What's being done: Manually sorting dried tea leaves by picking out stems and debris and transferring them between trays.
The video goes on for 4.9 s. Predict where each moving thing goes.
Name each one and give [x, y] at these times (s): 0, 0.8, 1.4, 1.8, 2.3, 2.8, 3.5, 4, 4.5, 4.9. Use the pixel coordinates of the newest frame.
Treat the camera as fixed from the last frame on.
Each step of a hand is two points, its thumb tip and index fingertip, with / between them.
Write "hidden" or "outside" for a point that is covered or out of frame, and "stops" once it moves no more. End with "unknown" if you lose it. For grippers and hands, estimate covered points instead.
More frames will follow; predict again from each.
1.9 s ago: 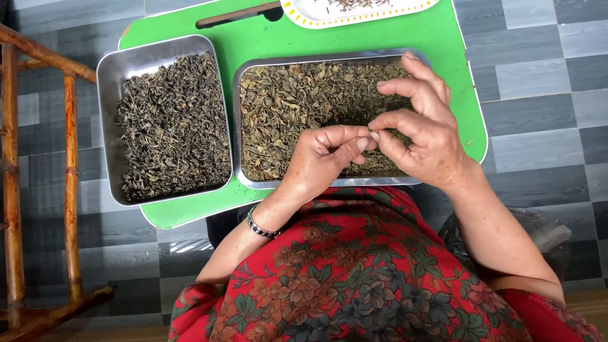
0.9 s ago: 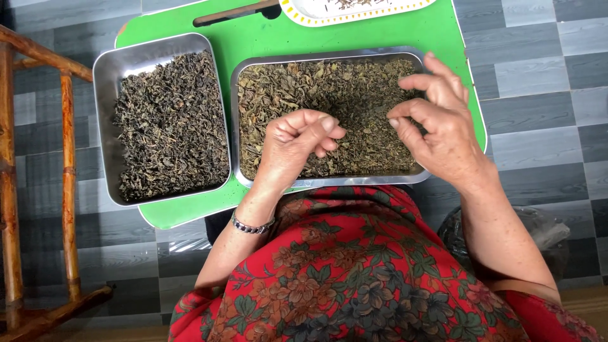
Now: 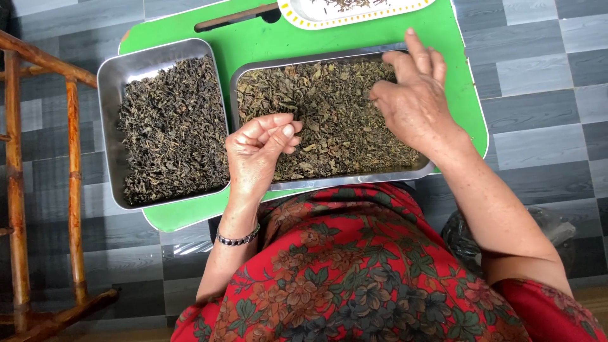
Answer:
left hand: [290, 129]/[290, 117] [310, 137]/[311, 125] [317, 139]/[319, 127] [333, 142]/[335, 130] [334, 130]/[340, 121] [329, 137]/[331, 132] [330, 138]/[333, 133] [332, 134]/[338, 130] [349, 139]/[356, 128] [380, 136]/[387, 121]
right hand: [377, 102]/[379, 105] [376, 122]/[377, 128] [377, 122]/[377, 116] [385, 114]/[378, 117] [380, 132]/[382, 126] [397, 120]/[397, 118] [391, 135]/[383, 135] [379, 137]/[385, 140] [386, 132]/[387, 132] [382, 135]/[376, 130]

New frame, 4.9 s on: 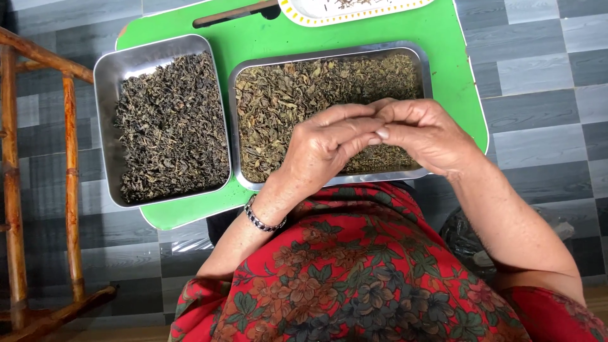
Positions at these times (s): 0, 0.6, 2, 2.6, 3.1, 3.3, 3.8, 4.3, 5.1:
left hand: [376, 135]/[382, 120] [236, 107]/[227, 106] [310, 148]/[308, 144] [314, 148]/[317, 145] [363, 159]/[365, 134] [371, 158]/[376, 141] [263, 123]/[260, 123] [170, 135]/[161, 139] [167, 136]/[159, 136]
right hand: [378, 134]/[372, 129] [408, 151]/[406, 131] [381, 130]/[387, 128] [351, 158]/[355, 153] [377, 149]/[369, 148] [375, 153]/[370, 152] [370, 130]/[367, 119] [360, 146]/[347, 141] [364, 140]/[356, 132]

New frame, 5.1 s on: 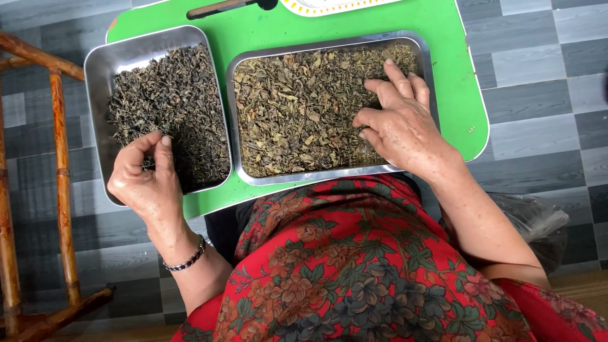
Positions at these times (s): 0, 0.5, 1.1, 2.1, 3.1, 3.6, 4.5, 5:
left hand: [166, 135]/[158, 135] [164, 136]/[159, 136] [344, 134]/[348, 126] [347, 147]/[345, 137] [351, 146]/[350, 136] [351, 148]/[352, 135] [352, 148]/[355, 134] [373, 143]/[375, 117]
right hand: [366, 135]/[359, 127] [364, 135]/[363, 131] [385, 119]/[379, 118] [196, 103]/[189, 139] [382, 130]/[372, 112] [391, 132]/[388, 129] [389, 129]/[389, 126] [392, 127]/[387, 126]

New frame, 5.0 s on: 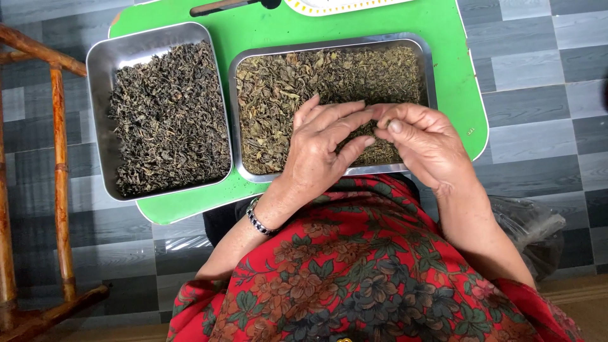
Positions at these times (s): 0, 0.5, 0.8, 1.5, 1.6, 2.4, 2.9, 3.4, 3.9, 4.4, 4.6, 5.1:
left hand: [371, 139]/[373, 113] [376, 136]/[382, 124] [373, 134]/[376, 128] [324, 123]/[319, 126] [324, 123]/[319, 125] [326, 123]/[320, 124] [326, 124]/[320, 127] [325, 124]/[320, 123] [311, 119]/[309, 121] [164, 120]/[152, 110] [190, 118]/[182, 107] [332, 138]/[334, 131]
right hand: [390, 124]/[385, 123] [379, 130]/[372, 132] [376, 129]/[374, 135] [380, 136]/[372, 119] [398, 134]/[388, 108] [368, 148]/[360, 133] [363, 143]/[356, 130] [362, 149]/[369, 145] [363, 144]/[364, 140] [369, 139]/[368, 137] [362, 142]/[363, 139] [365, 131]/[363, 134]

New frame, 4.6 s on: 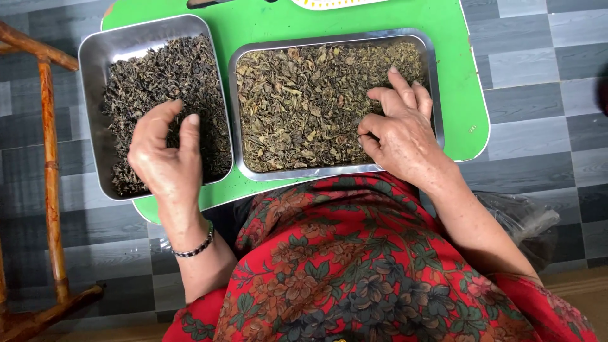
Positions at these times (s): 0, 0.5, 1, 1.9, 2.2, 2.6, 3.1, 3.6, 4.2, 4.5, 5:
left hand: [191, 115]/[182, 104] [340, 137]/[342, 129] [373, 135]/[375, 130] [350, 122]/[361, 125] [349, 124]/[358, 130] [353, 113]/[361, 101] [316, 109]/[319, 100] [320, 119]/[324, 110] [314, 121]/[320, 112] [317, 122]/[323, 115] [324, 132]/[325, 120]
right hand: [365, 140]/[367, 137] [372, 129]/[369, 133] [380, 131]/[374, 132] [448, 199]/[434, 204] [418, 195]/[418, 196] [401, 182]/[405, 193] [398, 194]/[404, 195] [412, 172]/[412, 166] [418, 180]/[412, 167] [434, 209]/[421, 188] [455, 239]/[430, 213]

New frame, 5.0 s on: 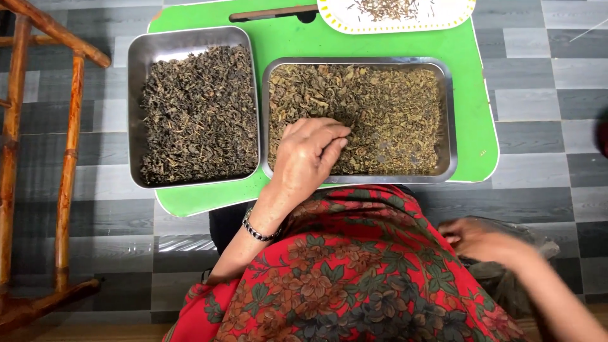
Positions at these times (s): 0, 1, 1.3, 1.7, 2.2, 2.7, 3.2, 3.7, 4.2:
left hand: [346, 142]/[347, 131] [357, 165]/[348, 133] [355, 162]/[348, 134] [357, 158]/[352, 135] [353, 158]/[352, 139] [355, 158]/[353, 140] [354, 157]/[353, 139] [354, 158]/[353, 141] [364, 167]/[358, 148]
right hand: [457, 259]/[433, 232] [381, 152]/[387, 124] [477, 217]/[470, 209] [412, 192]/[411, 211] [410, 186]/[410, 189] [410, 179]/[406, 184] [403, 184]/[407, 176] [406, 195]/[418, 188] [447, 224]/[433, 215]

